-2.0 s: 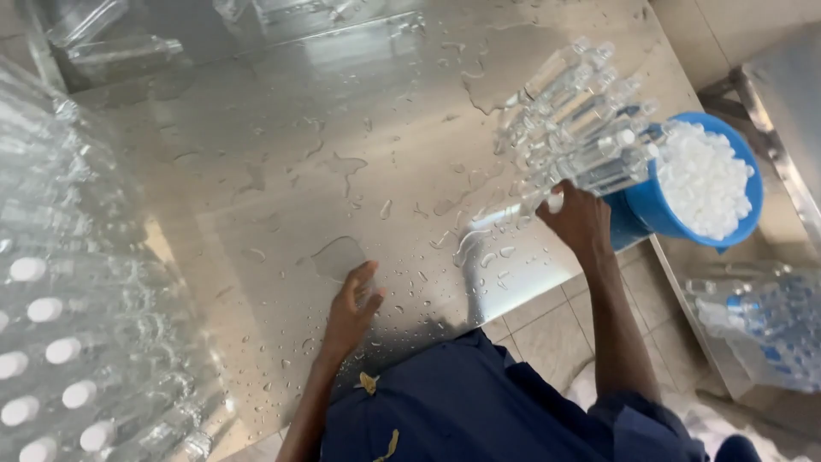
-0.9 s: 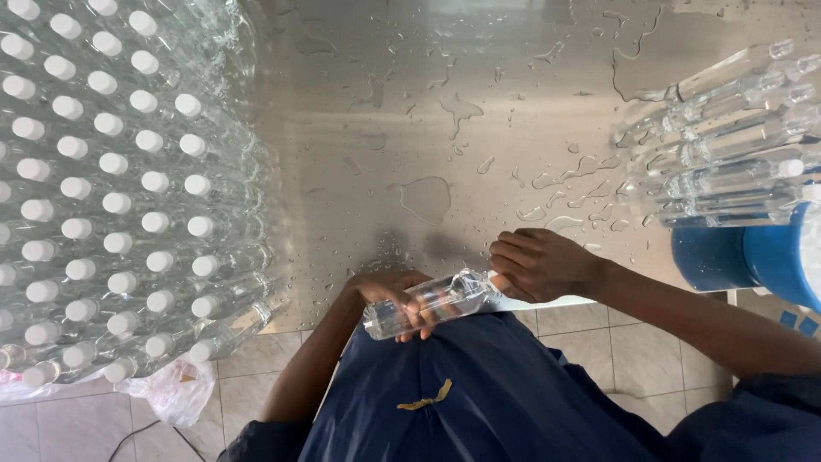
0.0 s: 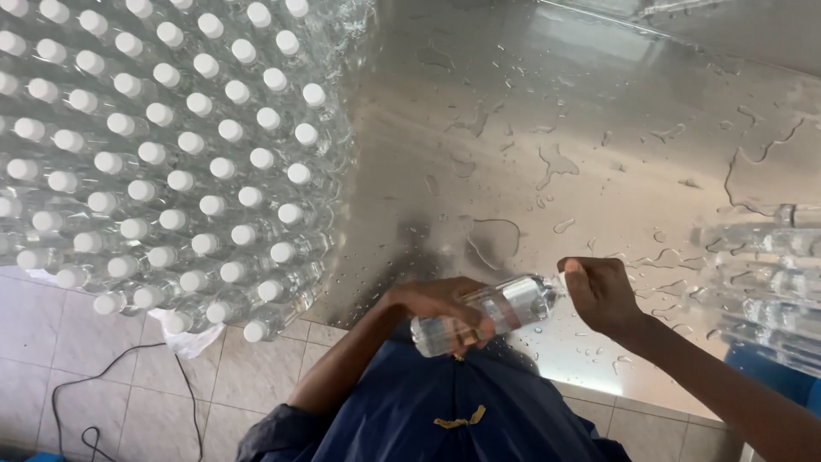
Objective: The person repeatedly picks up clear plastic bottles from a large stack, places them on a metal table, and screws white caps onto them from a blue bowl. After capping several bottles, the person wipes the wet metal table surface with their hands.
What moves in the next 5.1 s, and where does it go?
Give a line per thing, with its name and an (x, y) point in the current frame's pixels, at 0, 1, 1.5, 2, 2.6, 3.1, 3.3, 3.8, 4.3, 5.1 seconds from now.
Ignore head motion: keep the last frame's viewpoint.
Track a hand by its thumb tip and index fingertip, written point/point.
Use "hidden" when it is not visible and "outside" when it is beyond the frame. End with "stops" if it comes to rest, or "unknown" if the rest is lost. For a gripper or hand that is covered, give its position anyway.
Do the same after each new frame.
clear bottle with white cap: (488, 313) (336, 76) hidden hidden (330, 82) stops
clear bottle with white cap: outside outside outside (811, 325) (562, 333) (493, 291) (500, 291) (506, 322) (493, 354) (432, 122)
left hand: (483, 319)/(505, 320) (433, 221)/(403, 187) (440, 224)/(423, 194) (514, 282)/(499, 242) (545, 359)/(560, 325) (504, 297)/(496, 286) (507, 297)/(504, 289) (486, 335)/(510, 319) (464, 361)/(494, 372) (449, 166)/(413, 116)
right hand: (571, 262)/(583, 299) (322, 76)/(326, 55) (667, 216)/(676, 205) outside (615, 318)/(609, 296) (577, 295)/(571, 284) (572, 289)/(568, 275) (568, 304)/(562, 284) (569, 382)/(574, 345) (439, 113)/(451, 93)

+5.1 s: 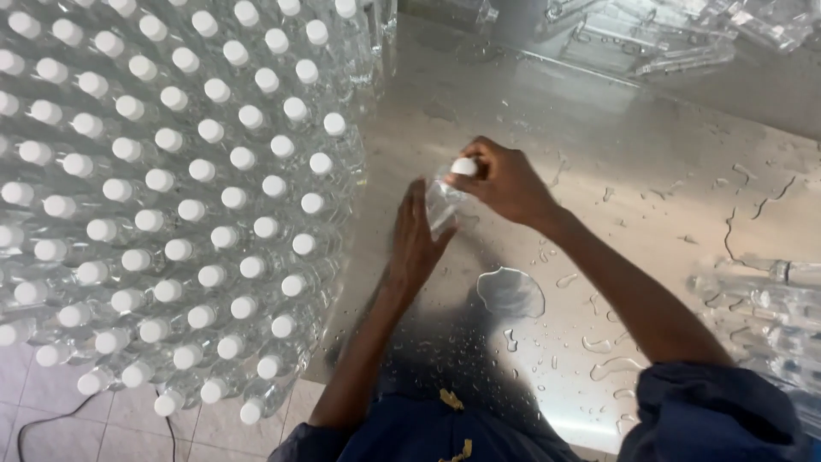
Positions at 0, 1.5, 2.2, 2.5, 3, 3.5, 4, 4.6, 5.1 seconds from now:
clear bottle with white cap: (445, 199) hidden hidden hidden (349, 109) stops
clear bottle with white cap: hidden (797, 421) (488, 369) (474, 345) (480, 347) (477, 389) (480, 411) (484, 424) (527, 273)
left hand: (455, 227)/(421, 179) (534, 372)/(528, 326) (505, 387)/(504, 369) (491, 359)/(490, 350) (498, 363)/(501, 350) (461, 393)/(487, 392) (476, 437)/(488, 428) (461, 429)/(501, 458) (514, 301)/(510, 256)
right hand: (449, 182)/(461, 161) outside (588, 378)/(583, 337) (576, 381)/(574, 357) (559, 354)/(556, 331) (563, 383)/(544, 368) (554, 381)/(595, 428) (558, 438)/(566, 400) (558, 237)/(569, 259)

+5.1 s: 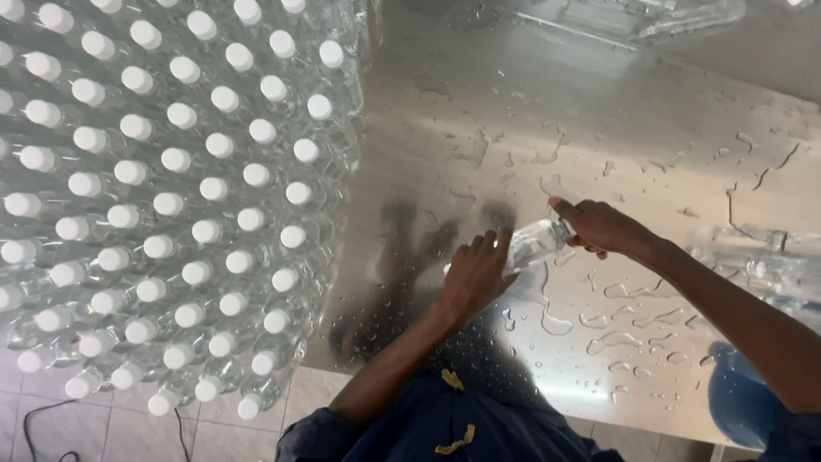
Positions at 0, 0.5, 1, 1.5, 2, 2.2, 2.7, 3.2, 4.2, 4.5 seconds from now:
clear bottle with white cap: (526, 246) (369, 45) hidden hidden hidden hidden hidden hidden hidden hidden
left hand: (514, 276)/(509, 231) (445, 210)/(408, 175) (419, 285)/(420, 249) (557, 353)/(543, 312) (675, 419)/(674, 379) (677, 419)/(663, 373) (639, 403)/(637, 363) (621, 381)/(606, 337) (626, 390)/(617, 349) (622, 393)/(616, 355)
right hand: (558, 209)/(568, 230) (354, 31)/(376, 28) (497, 214)/(464, 192) (736, 408)/(749, 399) (814, 390)/outside outside outside outside outside outside

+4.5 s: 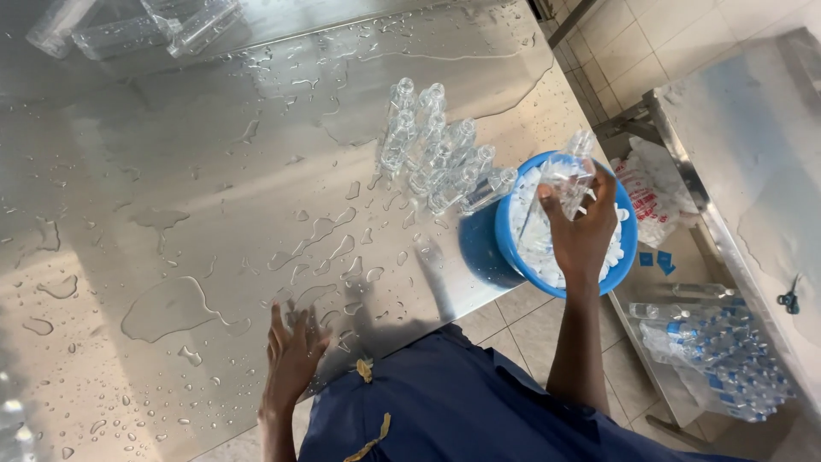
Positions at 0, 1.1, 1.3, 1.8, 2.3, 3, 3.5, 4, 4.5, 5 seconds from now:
clear uncapped bottle: (561, 190) (483, 211) (483, 211) (483, 211) (508, 217) (424, 24) (427, 46) (359, 82) (319, 167) (327, 180)
left hand: (326, 339)/(308, 309) (501, 300)/(496, 276) (544, 259)/(532, 233) (495, 218)/(449, 198) (530, 217)/(491, 198) (423, 204)/(397, 192) (407, 226)/(387, 212) (392, 302)/(366, 284) (361, 339)/(335, 323) (365, 335)/(340, 312)
right hand: (542, 188)/(587, 165) (545, 216)/(578, 191) (523, 230)/(539, 204) (544, 219)/(545, 202) (516, 257)/(505, 192) (421, 34)/(436, 32) (441, 46)/(442, 36) (365, 83)/(354, 55) (318, 167)/(300, 131) (333, 181)/(307, 138)

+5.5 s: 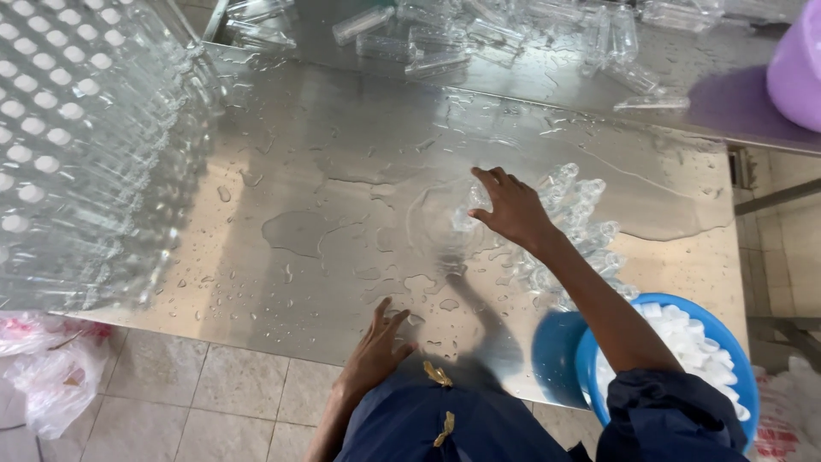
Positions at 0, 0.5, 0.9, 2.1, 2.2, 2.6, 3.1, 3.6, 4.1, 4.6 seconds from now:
clear uncapped bottle: (472, 210) (486, 214) (487, 210) outside hidden hidden hidden hidden hidden hidden
clear plastic bottle: (575, 268) (575, 268) (575, 268) (575, 268) (575, 268) (575, 268) (564, 262) (533, 297) (528, 309) (525, 307)
white bottle cap: hidden hidden hidden hidden hidden hidden (674, 324) (569, 292) (537, 304) (536, 302)
left hand: (417, 344)/(410, 313) (433, 346)/(427, 316) (438, 348)/(433, 320) unknown
right hand: (471, 213)/(475, 170) (478, 222)/(481, 176) (477, 226)/(480, 179) outside outside (671, 346)/(668, 334) (660, 315)/(667, 319) (571, 283)/(561, 283) (531, 306)/(528, 292) (538, 297)/(525, 289)

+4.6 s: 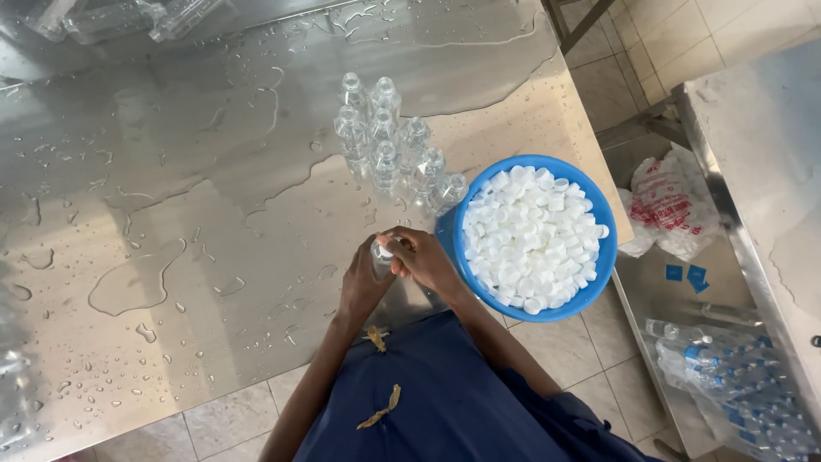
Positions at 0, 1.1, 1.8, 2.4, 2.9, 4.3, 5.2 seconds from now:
clear plastic bottle: (386, 167) (386, 167) (386, 167) (385, 165) (377, 187) (360, 219) (366, 229)
white bottle cap: hidden (517, 178) (460, 177) stops
white bottle cap: hidden hidden hidden hidden (506, 198) (359, 211) (365, 223)
white bottle cap: hidden hidden hidden hidden hidden (500, 185) (437, 155)
left hand: (395, 267)/(375, 234) (381, 184)/(373, 161) (363, 235)/(358, 218) (400, 182)/(364, 148) (393, 199)/(369, 166) (375, 235)/(354, 200) (333, 259)/(327, 218)
right hand: (388, 241)/(378, 237) (516, 175)/(520, 175) (462, 175)/(455, 170) (494, 164)/(482, 173) (505, 202)/(505, 193) (496, 186)/(505, 171) (442, 155)/(432, 149)

